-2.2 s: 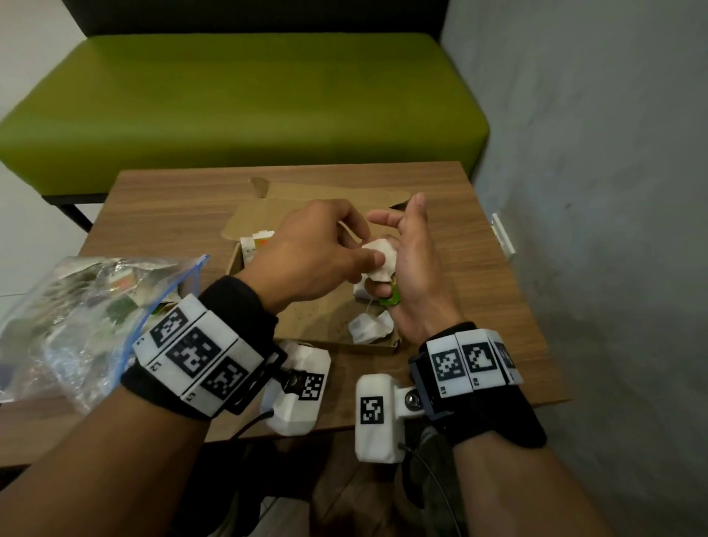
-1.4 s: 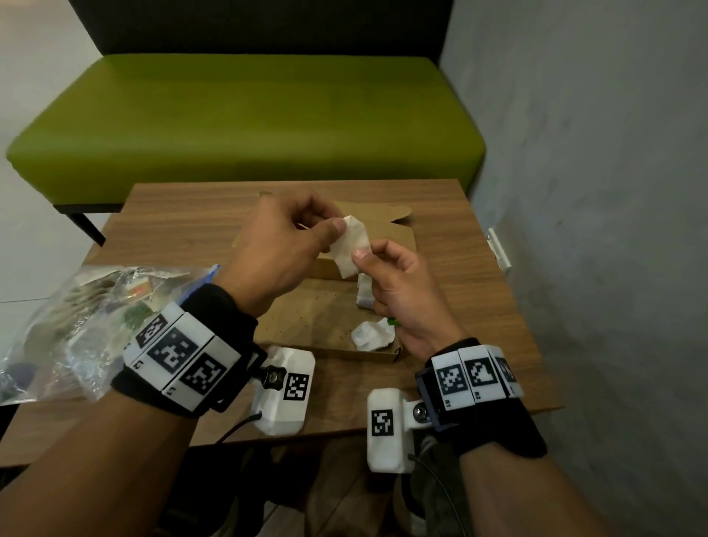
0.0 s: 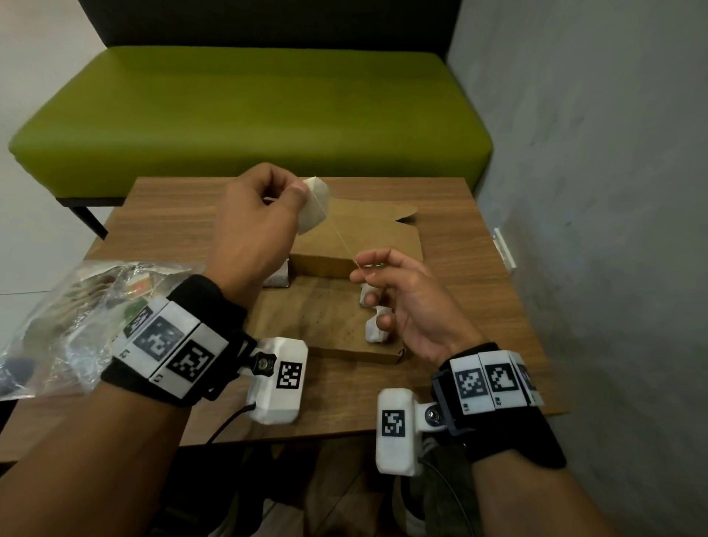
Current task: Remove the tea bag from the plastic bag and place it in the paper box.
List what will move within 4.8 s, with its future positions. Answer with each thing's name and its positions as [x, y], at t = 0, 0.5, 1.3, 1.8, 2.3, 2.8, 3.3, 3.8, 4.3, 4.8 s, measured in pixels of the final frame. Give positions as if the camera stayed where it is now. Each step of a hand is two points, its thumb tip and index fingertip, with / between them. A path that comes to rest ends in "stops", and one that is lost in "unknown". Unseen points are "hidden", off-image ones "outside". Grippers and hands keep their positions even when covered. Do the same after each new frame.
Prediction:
white tea bag with green tag: [313, 204] [280, 181] [322, 195] [321, 198] [318, 261] [327, 259] [330, 263] [333, 267] [341, 273] [343, 275]
white tea bag with green tag: [376, 328] [376, 328] [376, 328] [376, 328] [376, 328] [376, 328] [376, 328] [376, 328] [359, 334] [358, 318]
left hand: [305, 178]/[308, 190] [252, 145]/[258, 158] [310, 153]/[312, 172] [304, 163]/[312, 181] [340, 240]/[332, 250] [328, 226]/[329, 245] [335, 245]/[333, 252] [338, 248]/[337, 254] [343, 255]/[344, 262] [345, 263]/[343, 267]
right hand: [363, 276]/[357, 261] [359, 263]/[357, 266] [347, 259]/[342, 241] [330, 258]/[321, 276] [355, 242]/[346, 251] [347, 248]/[351, 243] [363, 262]/[370, 266] [374, 315]/[371, 288] [381, 305]/[372, 300] [366, 291]/[365, 294]

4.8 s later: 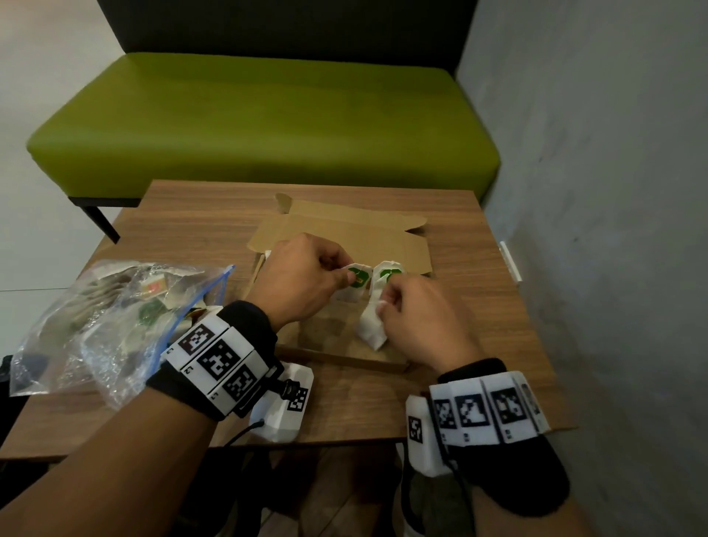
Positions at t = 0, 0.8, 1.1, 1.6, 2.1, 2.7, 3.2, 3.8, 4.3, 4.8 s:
white tea bag with green tag: [355, 282] [389, 304] [393, 298] [382, 302] stops
white tea bag with green tag: [373, 326] [418, 261] [425, 262] [397, 266] [340, 230] [351, 238] [337, 231] [334, 216] [331, 224] [330, 269]
left hand: [358, 271]/[356, 274] [386, 288]/[382, 283] [387, 278]/[384, 274] [383, 259]/[392, 240] [333, 211]/[336, 217] [350, 231]/[348, 219] [334, 199]/[342, 206] [322, 190]/[337, 203] [333, 190]/[340, 215] [347, 242]/[338, 256]
right hand: [377, 299]/[376, 302] [420, 234]/[418, 237] [423, 236]/[421, 239] [393, 243]/[390, 246] [373, 255]/[369, 264] [358, 239]/[349, 241] [359, 241]/[349, 259] [334, 255]/[322, 279] [347, 255]/[340, 269] [371, 253]/[363, 237]

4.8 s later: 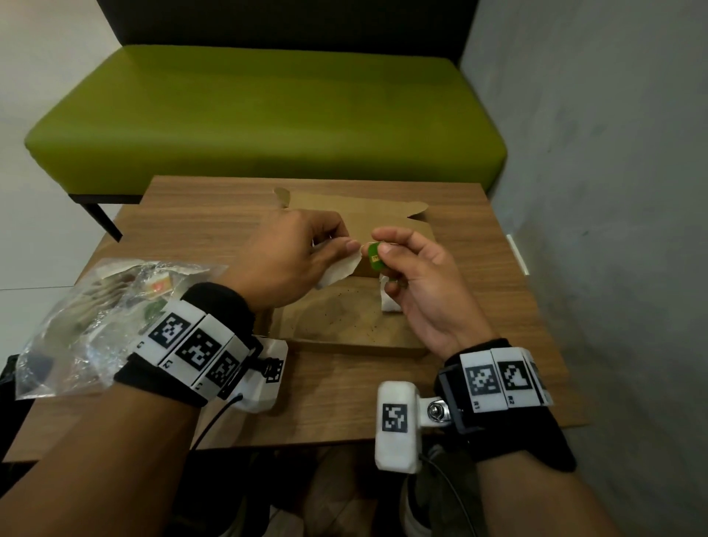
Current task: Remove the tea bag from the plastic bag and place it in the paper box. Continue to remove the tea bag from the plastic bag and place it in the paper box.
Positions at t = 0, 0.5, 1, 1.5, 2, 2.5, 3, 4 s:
white tea bag with green tag: [341, 267] [356, 255] [395, 278] [401, 294] [398, 297] [400, 298] [389, 305] [389, 305]
clear plastic zip bag: [100, 321] [100, 321] [100, 321] [100, 321] [100, 321] [100, 321] [100, 321] [112, 332]
left hand: [355, 238]/[347, 253] [358, 219]/[362, 245] [397, 277]/[393, 273] [399, 289]/[392, 281] [400, 296]/[375, 284] [400, 281]/[375, 276] [124, 210]/[108, 214] [89, 303]/[108, 266]
right hand: [380, 249]/[372, 233] [361, 248]/[376, 238] [422, 249]/[418, 245] [420, 285]/[421, 264] [416, 285]/[421, 263] [417, 282]/[423, 261] [219, 319]/[213, 324] [182, 326]/[156, 329]

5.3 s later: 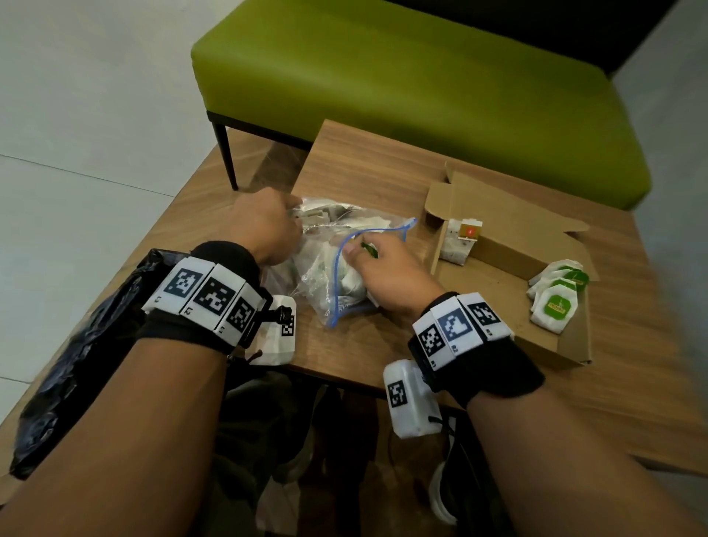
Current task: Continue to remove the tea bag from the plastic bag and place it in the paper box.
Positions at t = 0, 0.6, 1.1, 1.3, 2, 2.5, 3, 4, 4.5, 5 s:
clear plastic zip bag: [326, 260] [354, 241] [359, 219] stops
open brown cardboard box: [507, 266] [507, 266] [502, 264] [513, 259] [563, 219] stops
bunch of white tea bags: [352, 271] [453, 187] [553, 212] [552, 229] [537, 219] [518, 241] [536, 247] [519, 254] [549, 223] [521, 229]
white tea bag with green tag: hidden hidden hidden hidden hidden hidden [504, 238] [503, 214] [543, 250] [538, 244]
left hand: [298, 212]/[301, 194] [328, 201]/[308, 185] [474, 316]/[462, 293] [475, 304]/[442, 295] [483, 230]/[453, 228] [508, 211]/[517, 199] [511, 232]/[505, 224] [497, 205]/[501, 233] [550, 254]/[553, 260] [543, 253]/[550, 263]
right hand: [342, 240]/[345, 264] [461, 170]/[453, 175] [558, 194]/[547, 194] [558, 213]/[549, 212] [552, 200]/[543, 210] [522, 219]/[523, 233] [540, 224]/[529, 228] [526, 226]/[522, 236] [546, 218]/[544, 225] [527, 208]/[518, 204]

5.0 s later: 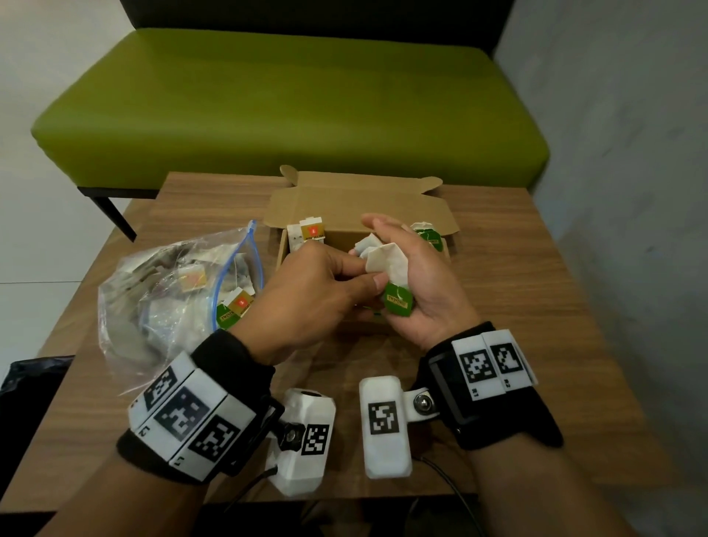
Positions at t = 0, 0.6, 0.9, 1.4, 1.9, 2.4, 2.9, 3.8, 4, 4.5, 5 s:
bunch of white tea bags: [373, 250] [408, 268] [384, 275] [372, 279] [382, 262] [391, 254] [399, 245] [405, 236] [402, 244] [411, 240] [408, 237]
white tea bag with green tag: [387, 266] [341, 212] [335, 206] [305, 197] [330, 239] [335, 251] [350, 267] [350, 270] [345, 257] [357, 257] [343, 238]
left hand: [387, 279]/[400, 287] [331, 212]/[344, 228] [326, 206]/[340, 215] [280, 177]/[300, 174] [326, 220]/[342, 218] [338, 236]/[350, 230] [357, 252]/[364, 246] [359, 257]/[352, 254] [352, 239]/[332, 224] [353, 241]/[348, 231] [336, 213]/[336, 226]
right hand: [369, 227]/[362, 223] [392, 210]/[376, 211] [338, 247]/[338, 246] [329, 253]/[323, 278] [341, 240]/[332, 246] [352, 251]/[349, 249] [359, 241]/[357, 231] [368, 224]/[360, 218] [364, 231]/[348, 227] [373, 220]/[369, 214] [372, 214]/[370, 197]

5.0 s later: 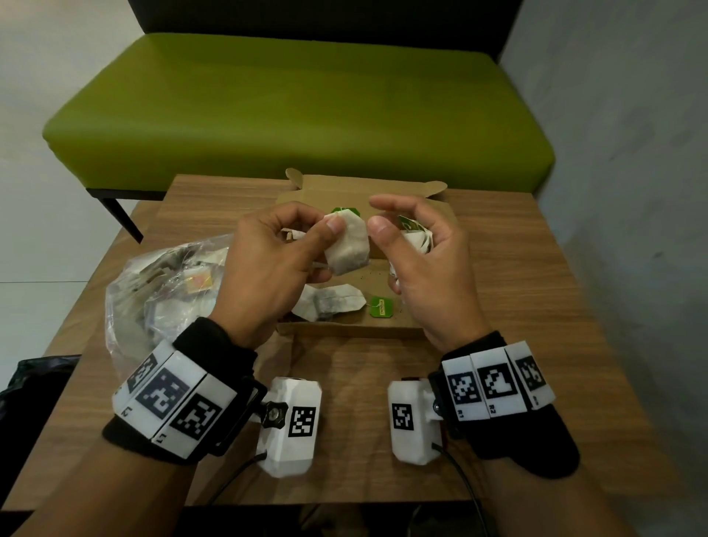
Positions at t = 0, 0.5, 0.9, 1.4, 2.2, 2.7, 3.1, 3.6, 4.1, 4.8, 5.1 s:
bunch of white tea bags: [413, 241] [407, 239] [404, 243] [457, 248] [499, 267] [462, 278] [453, 282] [440, 273] [437, 271] [484, 274] [491, 276]
white tea bag with green tag: [347, 241] [350, 243] [358, 237] [415, 248] [450, 289] [461, 299] [461, 299] [461, 299] [461, 299] [461, 299] hidden
white tea bag: hidden hidden hidden hidden hidden [465, 253] [428, 242] [401, 242] [387, 245] [420, 275] [431, 307]
left hand: [340, 217]/[340, 230] [350, 219]/[344, 237] [349, 213]/[361, 228] [400, 224]/[401, 221] [439, 279]/[432, 273] [486, 236]/[455, 239] [432, 231]/[423, 217] [408, 235]/[396, 229] [383, 216]/[380, 200] [422, 249]/[426, 262] [435, 287]/[430, 291]
right hand: [377, 218]/[375, 202] [365, 224]/[365, 218] [356, 234]/[361, 222] [420, 217]/[420, 219] [484, 213]/[470, 225] [508, 204]/[437, 226] [451, 213]/[421, 228] [418, 245]/[409, 222] [398, 250]/[399, 257] [498, 200]/[461, 223] [504, 199]/[474, 221]

